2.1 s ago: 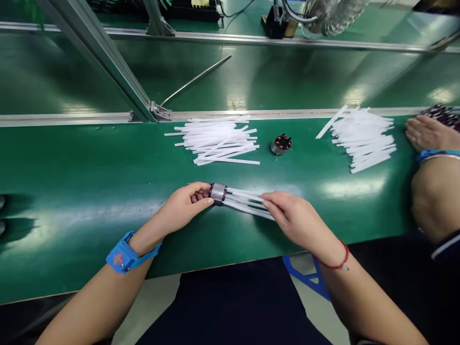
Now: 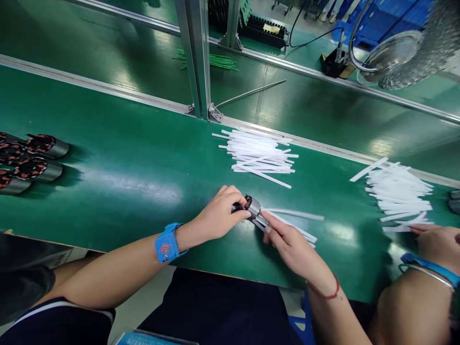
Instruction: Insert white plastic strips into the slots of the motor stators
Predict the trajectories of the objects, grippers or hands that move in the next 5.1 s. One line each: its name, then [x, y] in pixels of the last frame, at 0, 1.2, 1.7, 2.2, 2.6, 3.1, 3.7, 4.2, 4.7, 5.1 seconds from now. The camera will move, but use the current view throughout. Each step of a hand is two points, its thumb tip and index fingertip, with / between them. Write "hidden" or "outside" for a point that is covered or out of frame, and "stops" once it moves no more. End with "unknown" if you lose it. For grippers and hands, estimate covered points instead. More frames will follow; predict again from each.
metal motor stator: [252, 207] hidden hidden [369, 204] [369, 204] [369, 204] [362, 169] [355, 161] [343, 162] [343, 162]
bunch of motor stators: [29, 161] [29, 161] [43, 165] [199, 195] [279, 226] [320, 231] [306, 220] [320, 228] [330, 231] [333, 216]
metal motor stator: hidden hidden hidden hidden hidden hidden hidden hidden [318, 221] [302, 211]
left hand: [250, 211]/[246, 209] [124, 155]/[116, 142] [17, 144]/[12, 138] [201, 199]/[204, 186] [305, 241]/[307, 223] [348, 217]/[342, 207] [314, 185]/[307, 181] [331, 209]/[335, 197] [311, 217]/[316, 213] [296, 222]/[299, 218]

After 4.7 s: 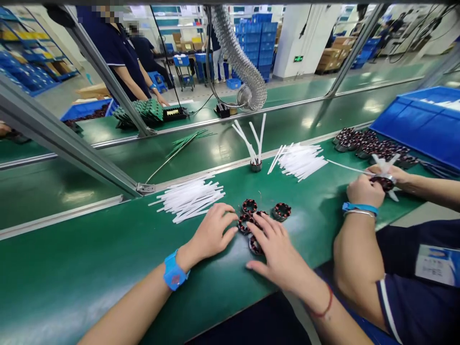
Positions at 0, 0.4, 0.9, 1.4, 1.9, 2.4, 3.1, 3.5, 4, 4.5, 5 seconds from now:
bunch of motor stators: [260, 225] [265, 210] [270, 199] stops
metal motor stator: [243, 225] [237, 223] [191, 239] [183, 238] [186, 238] [189, 236] [189, 236] [194, 239] [185, 240] stops
white plastic strip: hidden hidden [199, 212] [208, 226] [202, 236] [210, 251] [211, 246] [211, 243] [209, 243] [212, 242] hidden
white plastic strip: hidden hidden hidden hidden hidden hidden hidden hidden [193, 214] [210, 222] [202, 237]
left hand: [235, 226]/[240, 219] [238, 235]/[238, 229] [189, 238]/[190, 240] [180, 237]/[184, 234] [179, 240]/[187, 236] [180, 240]/[185, 244] [190, 244]/[187, 244] [189, 249]/[189, 247] [186, 245]/[185, 247] stops
right hand: [254, 251]/[249, 222] [267, 227]/[257, 211] [198, 219]/[198, 216] [211, 225]/[213, 225] [200, 238]/[199, 242] [191, 240]/[195, 238] unknown

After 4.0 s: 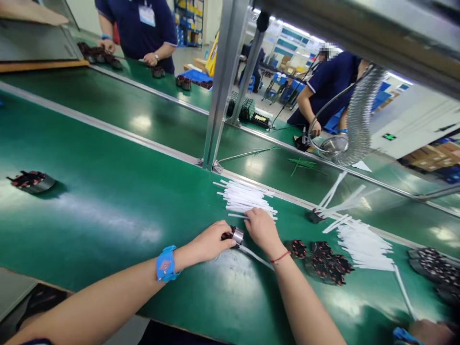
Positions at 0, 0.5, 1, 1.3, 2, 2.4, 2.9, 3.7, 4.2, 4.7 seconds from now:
white plastic strip: [246, 217] [266, 239] [250, 246] [250, 253] [248, 252] [250, 255] hidden hidden hidden hidden
white plastic strip: hidden hidden hidden hidden hidden hidden [247, 212] [253, 243] [249, 245] [249, 248]
right hand: [249, 218]/[246, 216] [268, 241]/[260, 244] [246, 242]/[242, 249] [243, 243]/[244, 252] [239, 247]/[238, 247] [245, 252]/[235, 249] [247, 214]/[245, 212] [257, 244]/[251, 244] [251, 245]/[243, 244] [244, 249]/[240, 249]

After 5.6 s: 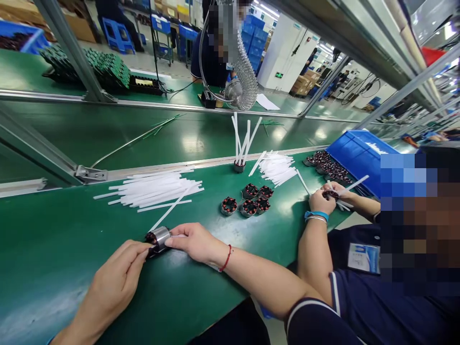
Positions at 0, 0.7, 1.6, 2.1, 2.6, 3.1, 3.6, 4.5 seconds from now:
metal motor stator: [159, 240] [158, 239] [147, 255] [149, 250] [155, 250] [154, 251] [156, 242] [149, 248]
white plastic strip: hidden hidden [164, 221] [181, 244] [173, 248] [181, 261] [176, 248] hidden
left hand: [148, 252]/[152, 251] [160, 248]/[156, 250] [146, 261]/[141, 265] [149, 257]/[145, 261] [148, 262]/[148, 263] [144, 256]/[149, 262] [145, 250]/[146, 253] [148, 253]/[146, 257]
right hand: [165, 243]/[164, 243] [163, 251]/[162, 246] [159, 222]/[160, 223] [183, 245]/[178, 250] [170, 251]/[168, 254] [157, 257]/[164, 256] [159, 251]/[170, 252] [162, 215]/[161, 213]

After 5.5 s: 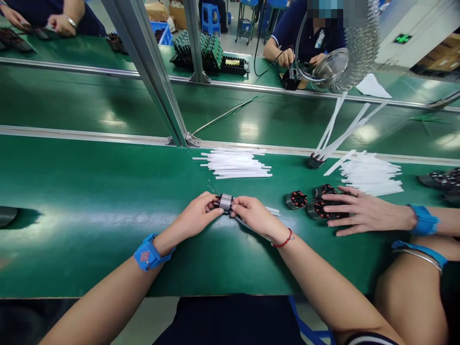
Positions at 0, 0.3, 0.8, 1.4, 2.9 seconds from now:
right hand: [235, 206]/[234, 215] [229, 210]/[233, 213] [231, 208]/[230, 206] [239, 213]/[230, 209] [233, 209]/[232, 212]

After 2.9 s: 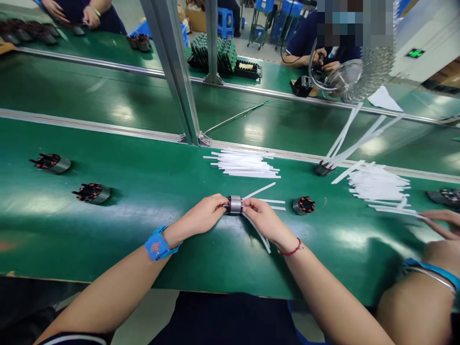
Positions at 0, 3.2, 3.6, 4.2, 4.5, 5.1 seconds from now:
metal motor stator: [234, 205] [309, 186] stops
metal motor stator: [53, 164] [54, 171] [143, 186] [262, 206] [316, 215] [316, 215]
metal motor stator: [94, 194] [56, 183] [148, 208] [320, 237] [315, 237] [256, 200]
white plastic strip: hidden hidden hidden [287, 159] [300, 149] [283, 187]
left hand: [225, 208]/[232, 211] [68, 155]/[70, 156] [145, 184]/[148, 188] [331, 235]/[335, 221] [306, 243]/[306, 239] [257, 207]/[254, 208]
right hand: [242, 209]/[240, 212] [274, 181]/[280, 162] [248, 173]/[245, 172] [292, 159]/[282, 157] [310, 154]/[299, 153] [286, 189]/[279, 197]

